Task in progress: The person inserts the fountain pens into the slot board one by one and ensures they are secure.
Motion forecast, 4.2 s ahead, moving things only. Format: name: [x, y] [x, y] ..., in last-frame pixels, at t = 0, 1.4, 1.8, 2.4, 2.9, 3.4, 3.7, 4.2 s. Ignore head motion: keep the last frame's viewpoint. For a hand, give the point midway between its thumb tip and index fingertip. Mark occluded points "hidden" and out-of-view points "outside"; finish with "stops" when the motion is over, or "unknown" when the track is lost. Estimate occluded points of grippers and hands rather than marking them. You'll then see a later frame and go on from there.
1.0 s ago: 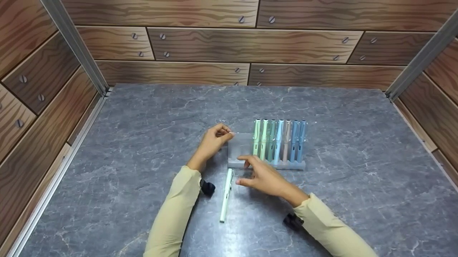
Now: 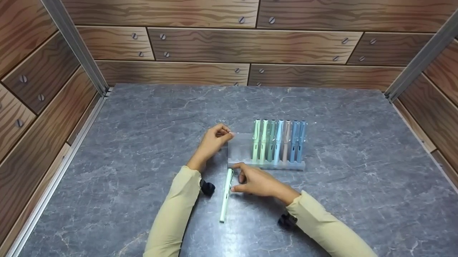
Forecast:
pale mint green fountain pen: [226, 196] [229, 196] [230, 196] [234, 190] [240, 182] [244, 179] [245, 172] [248, 160]
right hand: [237, 180] [239, 181] [241, 181] [243, 175] [248, 168] [250, 163] [252, 157] [255, 148]

